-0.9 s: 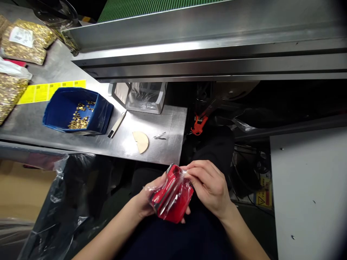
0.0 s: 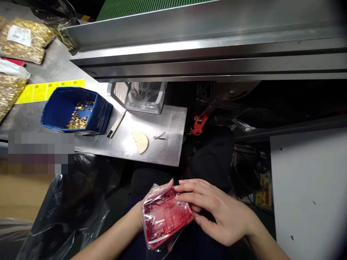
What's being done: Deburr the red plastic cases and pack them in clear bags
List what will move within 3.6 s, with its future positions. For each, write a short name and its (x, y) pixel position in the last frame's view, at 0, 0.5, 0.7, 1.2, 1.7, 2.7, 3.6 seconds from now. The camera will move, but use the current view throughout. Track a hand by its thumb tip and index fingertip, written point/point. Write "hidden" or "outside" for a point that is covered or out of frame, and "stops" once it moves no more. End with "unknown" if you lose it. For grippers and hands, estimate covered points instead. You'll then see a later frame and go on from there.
red plastic case in clear bag: (166, 217) (183, 191) (186, 180) (184, 180) (178, 178) (171, 177) (175, 174)
left hand: (172, 179)/(186, 200) (168, 164)/(179, 169) (165, 172)/(179, 161) (179, 182)/(181, 162) (177, 187)/(179, 164) (170, 189)/(173, 163) (175, 178)/(176, 155)
right hand: (200, 218)/(176, 200) (193, 204)/(192, 198) (198, 191)/(196, 192) (196, 176)/(187, 171) (186, 187)/(180, 175) (179, 187)/(179, 185) (187, 180)/(183, 183)

